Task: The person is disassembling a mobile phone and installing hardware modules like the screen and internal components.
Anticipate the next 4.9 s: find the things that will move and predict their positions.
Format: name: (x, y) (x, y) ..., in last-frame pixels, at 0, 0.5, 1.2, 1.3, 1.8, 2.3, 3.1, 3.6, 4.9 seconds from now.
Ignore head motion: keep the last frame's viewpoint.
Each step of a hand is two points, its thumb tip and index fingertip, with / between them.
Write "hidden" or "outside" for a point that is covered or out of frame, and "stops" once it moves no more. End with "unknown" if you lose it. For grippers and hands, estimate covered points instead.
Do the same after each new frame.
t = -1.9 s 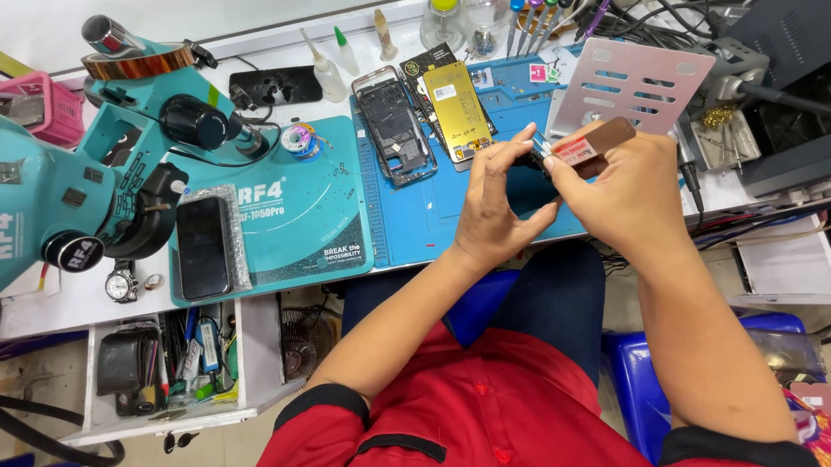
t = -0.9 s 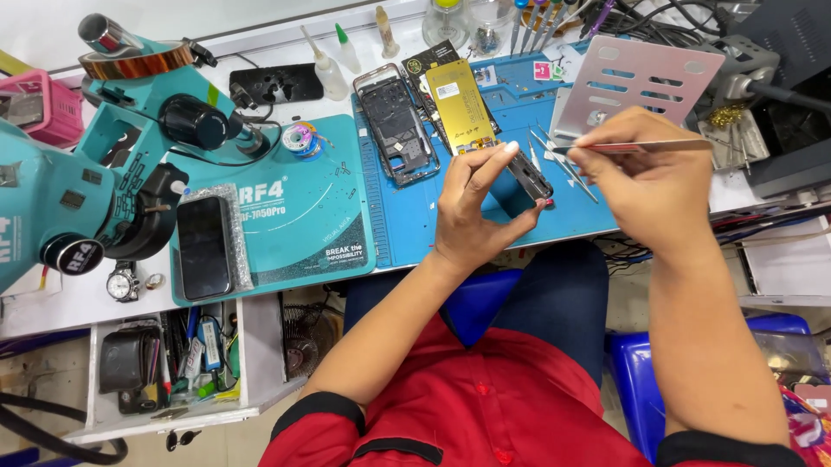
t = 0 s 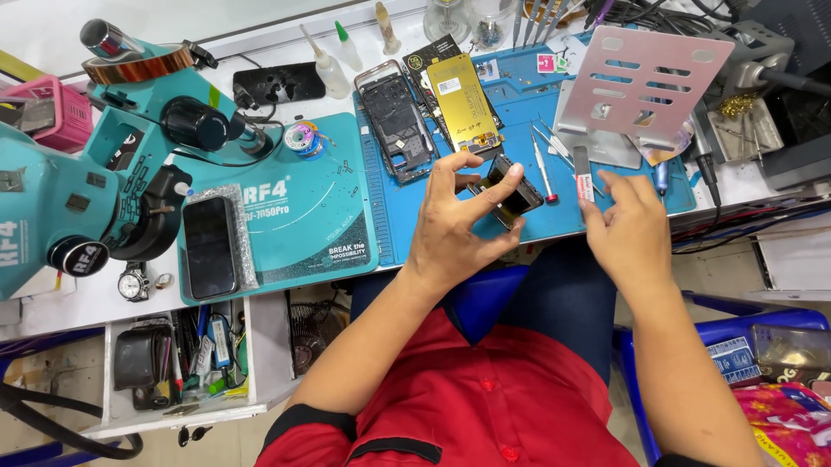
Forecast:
opened phone body with battery and circuit board: (514, 188) (510, 193) (485, 219) (497, 219) (491, 201) (478, 208) (440, 199) (428, 204) (426, 201)
gold-backed phone screen: (500, 208) (490, 219) (470, 254) (479, 254) (497, 220) (529, 186) (550, 186) (560, 154) (531, 68)
left hand: (518, 215)/(517, 166) (506, 228)/(516, 169) (494, 278)/(470, 221) (488, 283)/(459, 237) (506, 215)/(477, 171) (487, 229)/(487, 214) (435, 199)/(479, 167) (418, 200)/(461, 178) (417, 191)/(459, 175)
right hand: (586, 202)/(601, 176) (516, 241)/(502, 237) (497, 227)/(506, 234) (509, 226)/(513, 226) (505, 214)/(509, 209) (562, 192)/(552, 193) (566, 169)/(551, 172) (580, 144)/(577, 134) (555, 50)/(548, 45)

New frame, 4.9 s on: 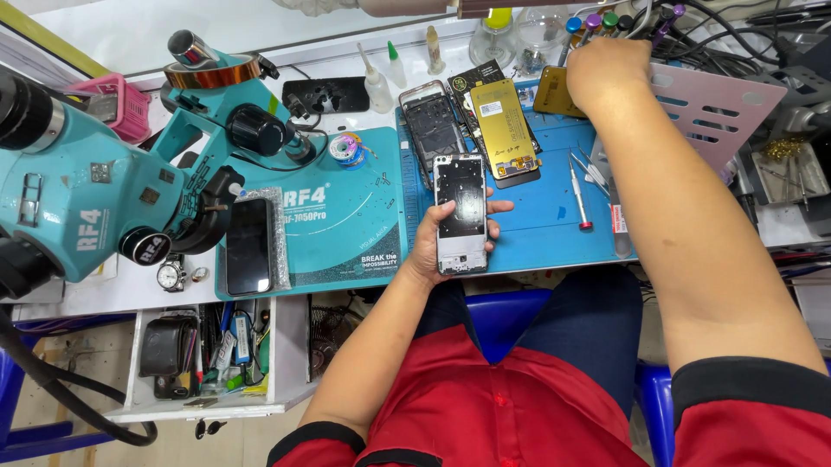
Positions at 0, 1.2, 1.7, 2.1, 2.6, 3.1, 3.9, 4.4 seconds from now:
opened phone body with battery and circuit board: (460, 214) (481, 202) (505, 209) (512, 214) (505, 219) (502, 205) (462, 199) (467, 199)
left hand: (453, 204)/(494, 192) (441, 185)/(513, 173) (525, 240)/(522, 186) (535, 267)/(495, 175) (428, 280)/(400, 233) (462, 253)/(453, 220) (454, 237)/(431, 205) (361, 267)/(362, 247)
right hand: (595, 78)/(587, 72) (556, 256)/(534, 237) (528, 268)/(547, 228) (518, 266)/(542, 216) (524, 255)/(533, 214) (510, 243)/(508, 208) (493, 211)/(490, 199) (386, 268)/(370, 243)

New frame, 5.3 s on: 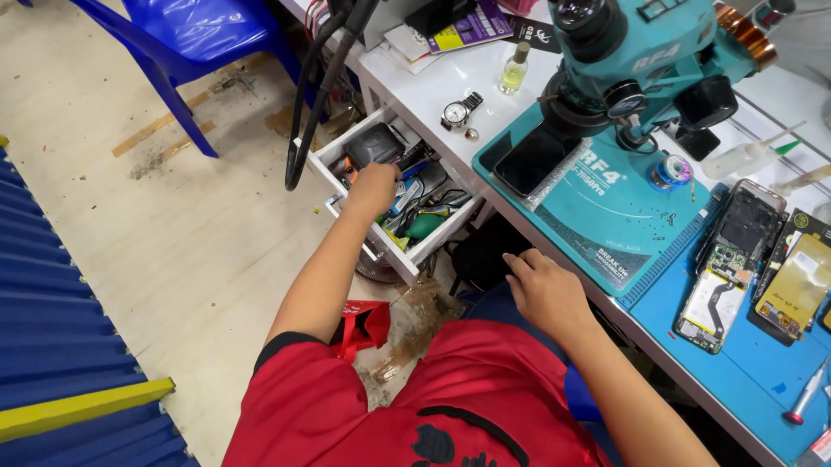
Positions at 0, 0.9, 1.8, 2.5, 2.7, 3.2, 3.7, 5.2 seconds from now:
blue corded rotary tool: hidden hidden hidden hidden hidden (388, 193) (370, 202) (334, 194)
left hand: (389, 186)/(393, 180) (420, 190)/(413, 188) (415, 194)/(415, 183) (411, 198)/(422, 175) (415, 189)/(420, 170) (415, 173)/(405, 164) (408, 172)/(403, 182) (360, 190)/(387, 166)
right hand: (509, 278)/(507, 261) (503, 287)/(501, 269) (491, 284)/(487, 266) (498, 273)/(495, 255) (500, 275)/(497, 255) (498, 272)/(494, 253) (494, 273)/(488, 254) (481, 270)/(474, 242)

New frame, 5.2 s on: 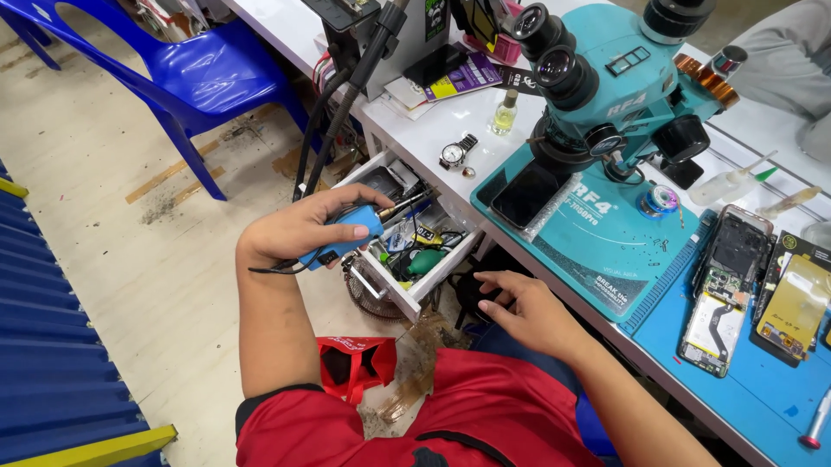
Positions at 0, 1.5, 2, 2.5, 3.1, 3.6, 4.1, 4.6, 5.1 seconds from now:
blue corded rotary tool: (343, 235) (412, 220) (391, 215) (409, 197) (378, 229) (333, 210) (389, 226) (486, 299) (498, 282)
black power adapter: hidden hidden hidden hidden (432, 262) (440, 223) stops
left hand: (368, 230)/(392, 208) (384, 195)/(450, 132) (396, 189)/(387, 150) (409, 167)/(394, 130) (361, 209)/(372, 152) (331, 174)/(319, 160) (400, 203)/(378, 194) (490, 272)/(472, 271) (511, 264)/(485, 258)
right hand: (485, 302)/(477, 275) (419, 250)/(409, 263) (473, 161)/(455, 180) (489, 167)/(478, 149) (479, 270)/(468, 265) (553, 323)/(549, 313) (552, 338)/(553, 326) (534, 284)/(534, 287) (538, 294)/(535, 278)

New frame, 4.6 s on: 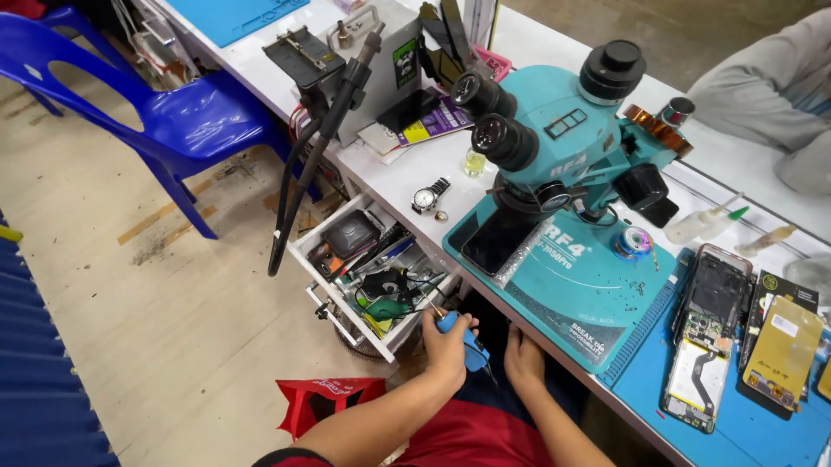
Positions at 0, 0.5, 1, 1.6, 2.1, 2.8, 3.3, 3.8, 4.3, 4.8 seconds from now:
blue corded rotary tool: (462, 341) (476, 323) (485, 321) (488, 323) (484, 329) (381, 297) (389, 290) (414, 309) (453, 318) (467, 312)
left hand: (465, 313)/(447, 313) (487, 303)/(461, 298) (494, 307)/(471, 294) (501, 303)/(480, 292) (496, 308)/(475, 298) (385, 268)/(361, 270) (392, 259)/(373, 260) (425, 284)/(407, 280) (464, 292)/(444, 289) (475, 293)/(458, 285)
right hand: (516, 321)/(519, 323) (522, 331)/(518, 313) (516, 332)/(525, 321) (537, 320)/(535, 309) (543, 313)/(537, 310) (449, 302)/(453, 305) (442, 302)/(452, 277) (497, 318)/(501, 323) (517, 242)/(521, 246) (545, 284)/(548, 287)

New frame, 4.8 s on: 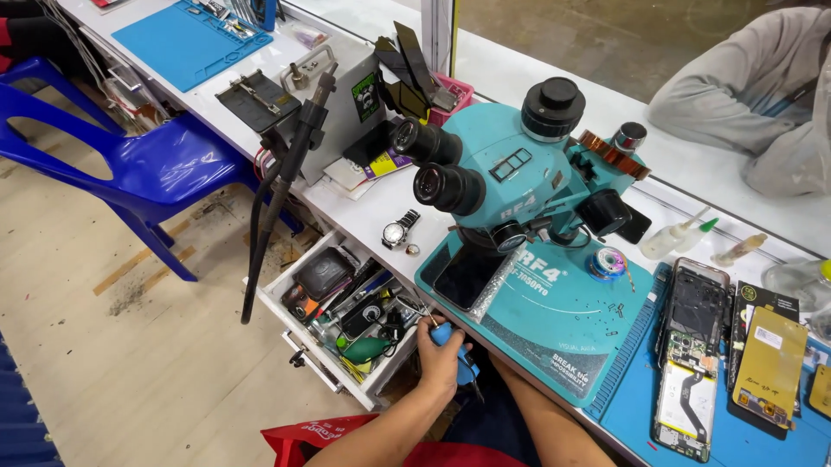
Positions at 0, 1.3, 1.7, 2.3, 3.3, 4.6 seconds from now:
blue corded rotary tool: (453, 353) (405, 359) (386, 360) (547, 413) (519, 401) (485, 363)
black power adapter: (362, 318) (362, 318) hidden hidden (411, 344) (442, 365)
left hand: (460, 332)/(442, 324) (409, 332)/(391, 327) (382, 321)/(378, 314) (366, 347)/(407, 316) (417, 344)/(413, 305) (418, 335)/(436, 301)
right hand: (533, 313)/(537, 314) (473, 321)/(484, 322) (462, 391)/(464, 374) (530, 413)/(549, 369) (474, 390)/(504, 381) (447, 354)/(483, 338)

